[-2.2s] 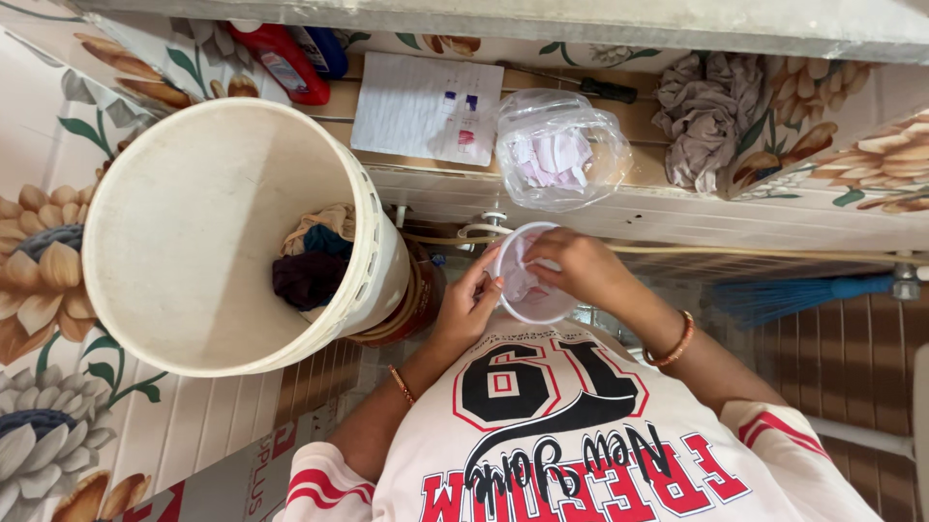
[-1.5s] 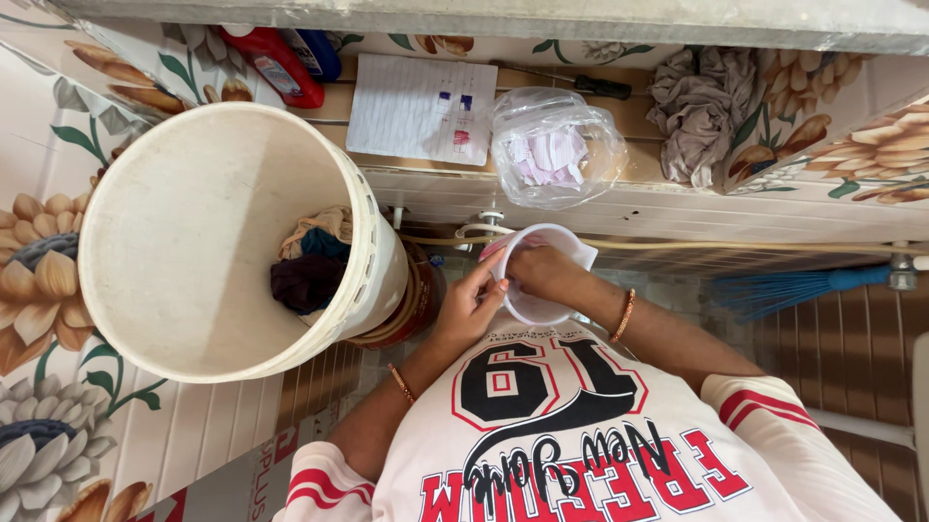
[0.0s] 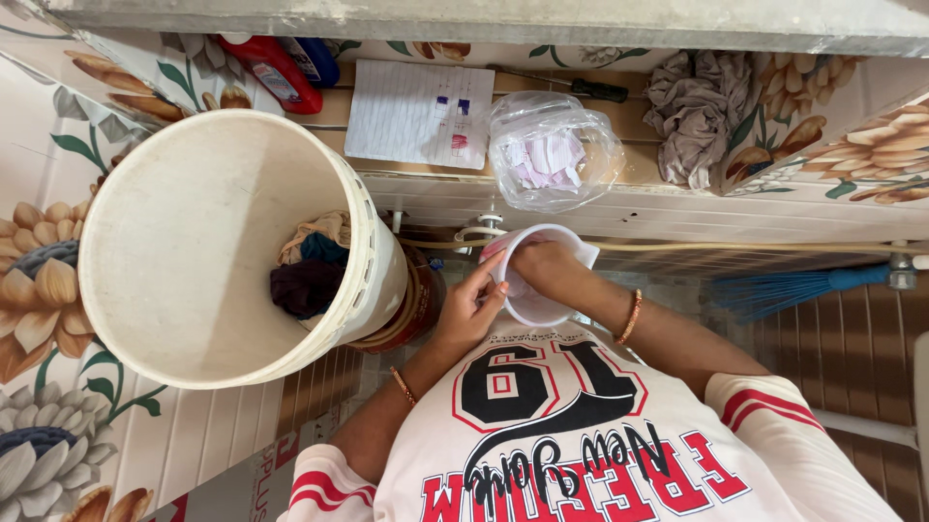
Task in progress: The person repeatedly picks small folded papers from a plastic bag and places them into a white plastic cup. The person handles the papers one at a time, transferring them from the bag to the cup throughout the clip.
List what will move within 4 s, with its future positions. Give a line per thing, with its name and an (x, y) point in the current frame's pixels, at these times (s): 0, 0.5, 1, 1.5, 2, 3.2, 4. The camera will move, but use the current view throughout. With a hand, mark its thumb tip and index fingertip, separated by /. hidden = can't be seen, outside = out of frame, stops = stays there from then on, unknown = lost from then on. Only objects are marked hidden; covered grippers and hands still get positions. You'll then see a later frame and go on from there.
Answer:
small folded paper: hidden hidden (517, 276) (537, 256) (559, 162) stops
right hand: (529, 269)/(520, 260) (528, 268)/(520, 258) (523, 271)/(522, 262) (555, 257)/(552, 248) (578, 176)/(575, 168) (525, 281)/(510, 250) (516, 277)/(524, 270)

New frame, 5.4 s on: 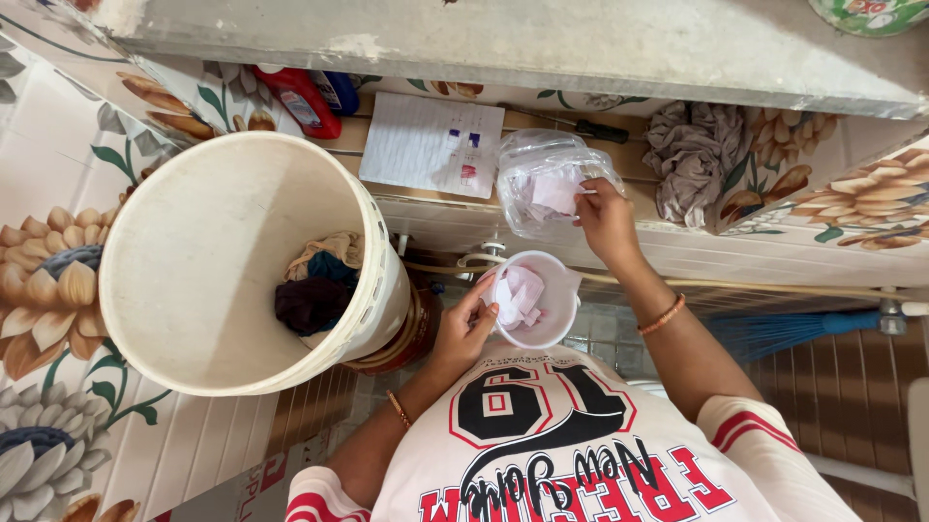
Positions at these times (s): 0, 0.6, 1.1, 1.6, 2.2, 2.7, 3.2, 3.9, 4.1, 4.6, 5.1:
small folded paper: hidden hidden hidden hidden hidden hidden hidden (560, 274) (576, 228) (565, 185) (557, 189)
left hand: (497, 309)/(494, 277) (494, 309)/(491, 277) (504, 311)/(501, 280) (510, 321)/(507, 285) (508, 324)/(506, 288) (511, 324)/(508, 291) (508, 320)/(506, 286) (505, 315)/(504, 285) (501, 313)/(497, 284) (493, 311)/(487, 281) (492, 314)/(486, 283)
right hand: (578, 199)/(580, 190) (564, 232)/(564, 211) (536, 306)/(529, 275) (533, 305)/(524, 287) (533, 313)/(519, 290) (524, 320)/(529, 290) (536, 304)/(536, 299) (564, 270)/(563, 265) (582, 233)/(587, 228) (582, 182)/(580, 171) (551, 218)/(565, 172)

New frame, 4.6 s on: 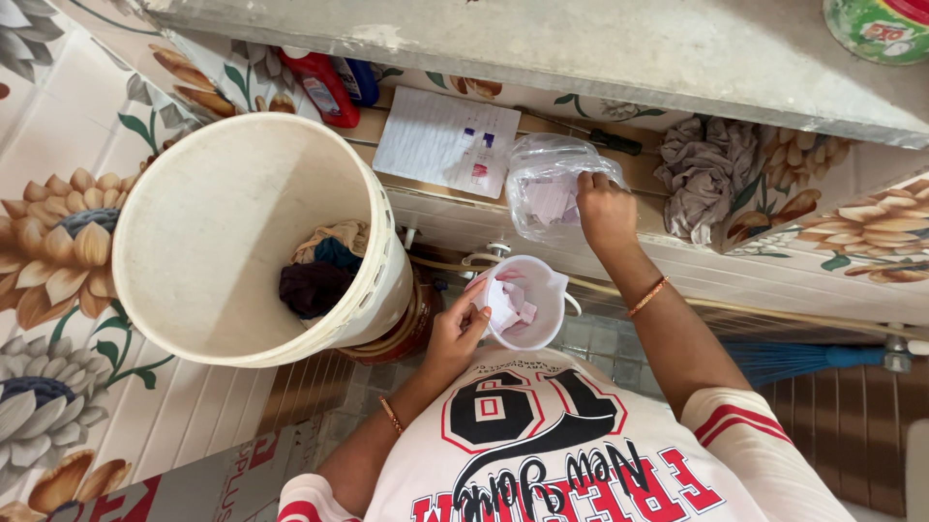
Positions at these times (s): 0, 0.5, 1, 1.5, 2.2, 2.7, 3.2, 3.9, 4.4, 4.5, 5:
small folded paper: hidden hidden hidden hidden (516, 305) (550, 270) (558, 199) (560, 201) (571, 202) stops
right hand: (588, 193)/(588, 182) (555, 226)/(572, 182) (524, 301)/(522, 278) (505, 326)/(502, 291) (524, 299)/(524, 290) (563, 267)/(563, 263) (571, 196)/(577, 197) (569, 217)/(572, 195) (514, 317)/(512, 292) (508, 319)/(505, 290) (503, 312)/(504, 305)

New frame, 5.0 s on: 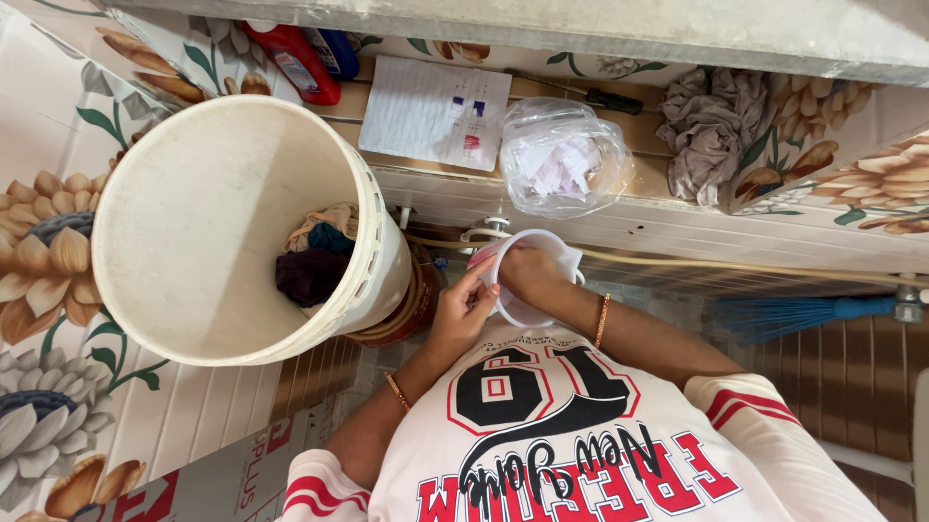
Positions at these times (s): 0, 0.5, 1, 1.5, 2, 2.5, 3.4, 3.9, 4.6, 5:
white plastic cup: (533, 278) (531, 276) (529, 272) (524, 267) (518, 266) (526, 275) (529, 278) (527, 274) stops
small folded paper: hidden (509, 280) (539, 252) (580, 147) (578, 156) (580, 160) (580, 160) (580, 160) hidden hidden
small folded paper: hidden hidden hidden hidden hidden hidden hidden (510, 264) (562, 225) (573, 150)
right hand: (506, 279)/(506, 271) (512, 275)/(511, 263) (553, 257)/(547, 252) (582, 168)/(580, 160) (575, 182)/(578, 160) (512, 299)/(497, 273) (496, 278)/(498, 270) (521, 274)/(526, 262) (566, 229)/(568, 226) (575, 170)/(582, 166)

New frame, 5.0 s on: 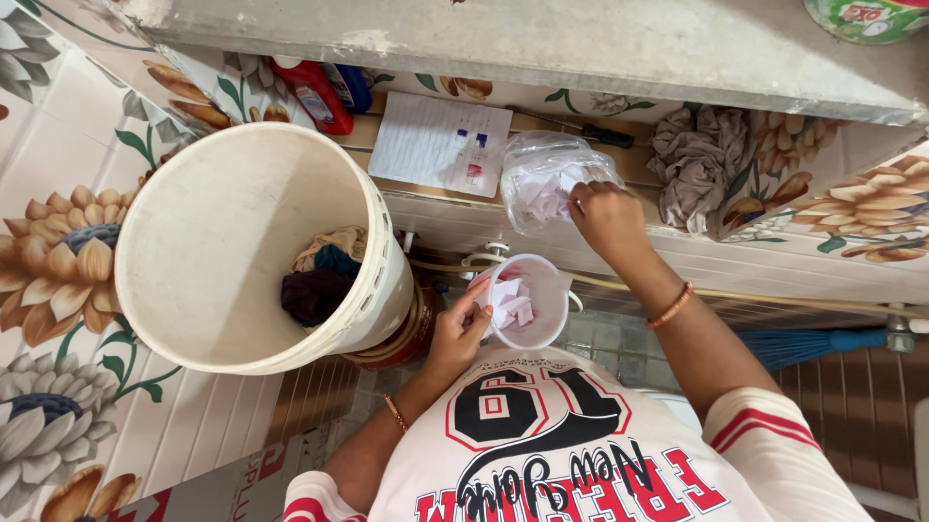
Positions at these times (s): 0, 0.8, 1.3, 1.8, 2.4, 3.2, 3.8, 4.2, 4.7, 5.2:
small folded paper: hidden hidden hidden (518, 297) (543, 288) (550, 256) (566, 183) (572, 179) (579, 191) (579, 191)
right hand: (571, 205)/(578, 202) (545, 275)/(544, 266) (519, 305)/(515, 294) (539, 296)/(543, 283) (571, 289)/(565, 283) (576, 252)/(574, 248) (567, 203)/(562, 196) (577, 195)/(575, 184) (529, 285)/(521, 268) (516, 334)/(502, 299)

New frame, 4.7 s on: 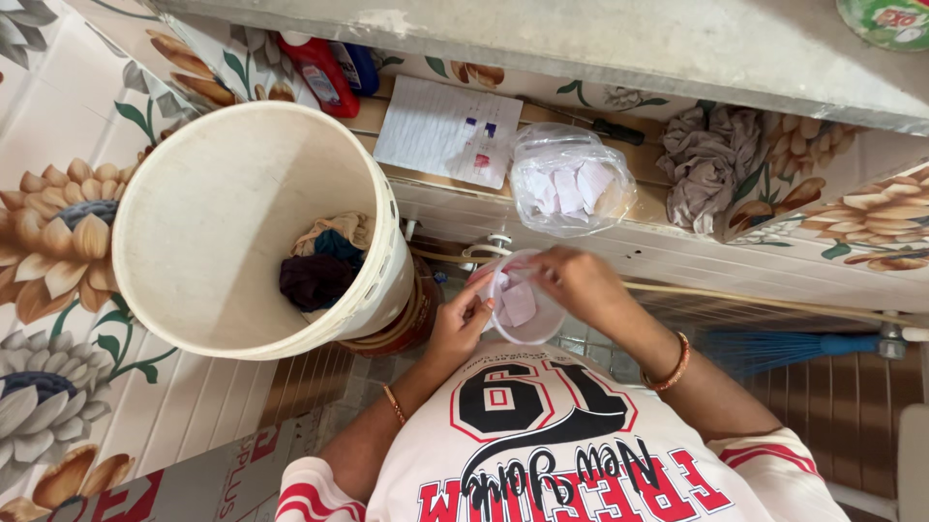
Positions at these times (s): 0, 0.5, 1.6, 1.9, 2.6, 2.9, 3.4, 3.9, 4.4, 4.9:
small folded paper: hidden hidden hidden (510, 298) (560, 243) (569, 188) (569, 204) stops
left hand: (492, 306)/(494, 277) (497, 312)/(498, 281) (499, 315)/(500, 283) (496, 312)/(497, 279) (490, 304)/(488, 274) (485, 305)/(482, 274) (479, 305)/(475, 276) (482, 305)/(478, 276) (485, 314)/(485, 280) (489, 318)/(488, 283)
right hand: (536, 282)/(528, 264) (517, 330)/(505, 294) (498, 308)/(493, 293) (510, 305)/(506, 287) (571, 244)/(566, 239) (584, 195)/(581, 177) (592, 196)/(598, 171) (561, 255)/(560, 224) (508, 325)/(493, 289) (480, 309)/(484, 294)

